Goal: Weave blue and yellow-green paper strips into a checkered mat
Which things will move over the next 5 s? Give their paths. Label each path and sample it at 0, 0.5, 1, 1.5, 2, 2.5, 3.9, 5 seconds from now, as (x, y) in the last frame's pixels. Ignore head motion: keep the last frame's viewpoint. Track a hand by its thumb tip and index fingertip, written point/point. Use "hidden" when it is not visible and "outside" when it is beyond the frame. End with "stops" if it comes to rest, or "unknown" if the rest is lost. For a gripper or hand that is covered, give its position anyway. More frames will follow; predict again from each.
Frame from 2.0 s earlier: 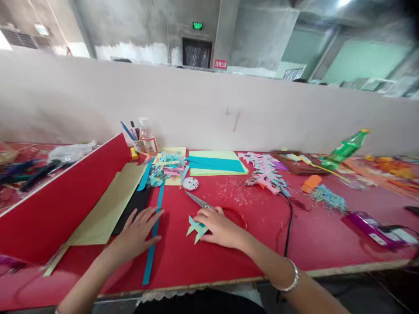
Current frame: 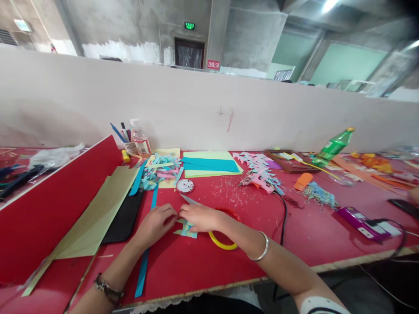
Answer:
small woven blue and yellow-green paper piece: (187, 229) (190, 229) (190, 229) (188, 212) (177, 210) (129, 216) stops
scissors with red and yellow handles: (212, 221) (212, 221) (212, 221) (212, 221) (212, 221) (212, 221) (208, 213) (215, 204)
wide blue paper strip: (207, 163) (207, 163) (207, 163) (207, 163) (207, 163) (207, 163) (205, 163) (275, 118)
left hand: (175, 217)/(178, 218) (173, 214)/(177, 215) (171, 213)/(175, 213) (177, 216)/(180, 213) (175, 207)/(175, 209) (125, 213)/(125, 211) (229, 274)/(232, 246) (225, 225)/(229, 219)
right hand: (190, 231)/(183, 220) (190, 231)/(185, 220) (192, 237)/(186, 222) (187, 209)/(187, 209) (181, 209)/(182, 208) (197, 203)/(197, 205) (205, 167)/(208, 163) (282, 136)/(280, 140)

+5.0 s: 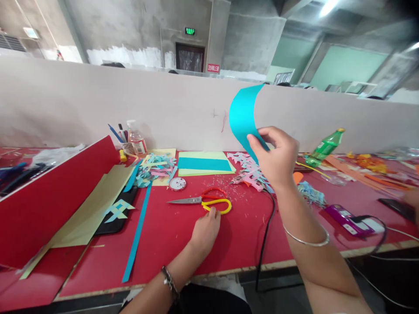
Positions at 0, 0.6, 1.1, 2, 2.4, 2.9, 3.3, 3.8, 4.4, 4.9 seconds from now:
wide blue paper strip: (244, 118) (203, 244) (197, 244) (195, 244) (193, 246) (188, 246) (190, 246) (191, 246) (195, 244) (195, 244)
left hand: (212, 220)/(217, 215) (187, 263)/(198, 246) (181, 248)/(180, 253) (174, 246)/(170, 249) (168, 250)/(165, 249) (159, 251)/(154, 254) (156, 248)/(154, 252) (150, 250)/(157, 248) (173, 295)/(175, 259) (169, 289)/(174, 259)
right hand: (253, 134)/(252, 138) (205, 254)/(204, 255) (202, 244)/(206, 247) (195, 241)/(198, 242) (195, 241)/(198, 243) (177, 248)/(181, 251) (178, 246)/(181, 249) stops

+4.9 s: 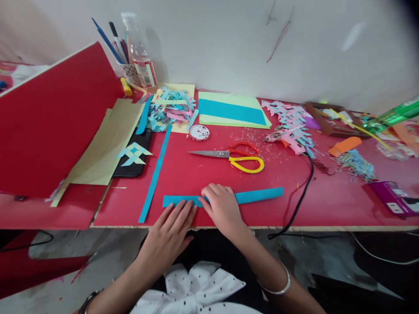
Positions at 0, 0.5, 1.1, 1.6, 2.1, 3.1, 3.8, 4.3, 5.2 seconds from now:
wide blue paper strip: (221, 199) (222, 199) (221, 201) (218, 199) (223, 199) (214, 200) (225, 197) (226, 188) (196, 193)
left hand: (193, 231)/(197, 208) (196, 234)/(201, 208) (198, 232)/(210, 205) (195, 230)/(211, 204) (194, 229)/(211, 203) (164, 234)/(168, 211) (202, 195)/(204, 186) (220, 192)/(213, 190) (170, 195)/(148, 202)
right hand: (200, 197)/(203, 198) (200, 196)/(203, 197) (236, 199)/(240, 199) (260, 196)/(263, 198) (285, 197)/(279, 187) (259, 218)/(264, 197) (220, 202)/(218, 191) (229, 185)/(226, 186) (281, 176)/(272, 174)

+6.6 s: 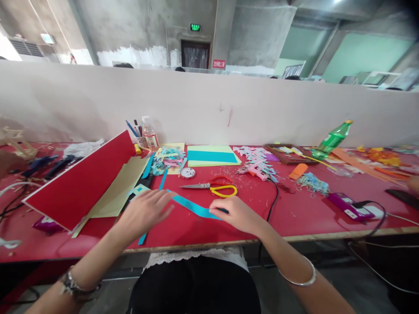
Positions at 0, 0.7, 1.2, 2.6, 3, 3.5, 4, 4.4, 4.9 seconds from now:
wide blue paper strip: (195, 208) (193, 215) (185, 216) (199, 206) (195, 210) (184, 210) (185, 217) (185, 204) (183, 198)
left hand: (170, 206)/(173, 198) (189, 214)/(175, 227) (177, 215)/(163, 226) (190, 209)/(187, 211) (190, 210)/(179, 221) (170, 210)/(161, 220) (181, 212)/(178, 217) (150, 197)/(145, 204) (172, 173)/(184, 170)
right hand: (212, 211)/(211, 216) (211, 207)/(210, 212) (223, 195)/(217, 187) (211, 204)/(211, 209) (206, 205)/(206, 210) (242, 188)/(240, 194) (190, 215)/(192, 219) (212, 202)/(218, 211) (191, 203)/(192, 216)

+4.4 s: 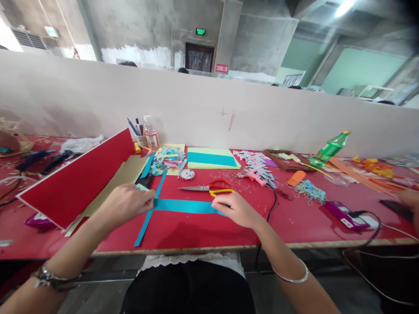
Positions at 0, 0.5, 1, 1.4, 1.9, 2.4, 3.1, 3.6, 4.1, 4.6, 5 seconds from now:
wide blue paper strip: (185, 207) (183, 200) (187, 226) (188, 227) (194, 230) (189, 230) (184, 232) (174, 237) (185, 231) (184, 230) (183, 222)
left hand: (149, 198)/(144, 205) (174, 175)/(185, 172) (204, 201)/(196, 201) (205, 202)/(196, 206) (202, 195)/(197, 205) (196, 183)/(194, 187) (192, 180)/(191, 194) (188, 175)/(184, 189) (193, 181)/(190, 194) (195, 184)/(192, 197) (196, 186)/(195, 202)
right hand: (213, 205)/(218, 215) (191, 206)/(191, 219) (195, 181)/(202, 179) (196, 181)/(198, 184) (200, 177)/(198, 184) (194, 182)/(195, 190) (193, 180)/(193, 187) (190, 184)/(194, 194) (193, 186)/(197, 195) (196, 186)/(198, 196) (203, 181)/(204, 194)

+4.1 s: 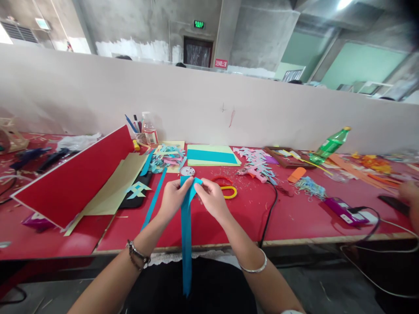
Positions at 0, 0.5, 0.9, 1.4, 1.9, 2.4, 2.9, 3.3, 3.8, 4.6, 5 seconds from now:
wide blue paper strip: (187, 229) (186, 229) (185, 220) (189, 215) (195, 207) (196, 201) (191, 203) (195, 201) (197, 203) (199, 200) (199, 193)
left hand: (194, 179)/(191, 192) (196, 181)/(193, 195) (198, 184)/(196, 200) (196, 184)/(190, 198) (198, 184)/(198, 195) (196, 184)/(195, 195) (194, 182)/(192, 195) (198, 187)/(189, 202) (199, 191)/(187, 205) (195, 186)/(192, 202) (200, 194)/(190, 209)
right hand: (194, 184)/(198, 193) (197, 183)/(199, 194) (204, 179)/(206, 192) (197, 186)/(200, 197) (207, 180)/(207, 195) (206, 183)/(210, 196) (206, 184)/(209, 199) (201, 190)/(205, 202) (203, 189)/(209, 201) (208, 187)/(213, 200) (204, 191)/(209, 202)

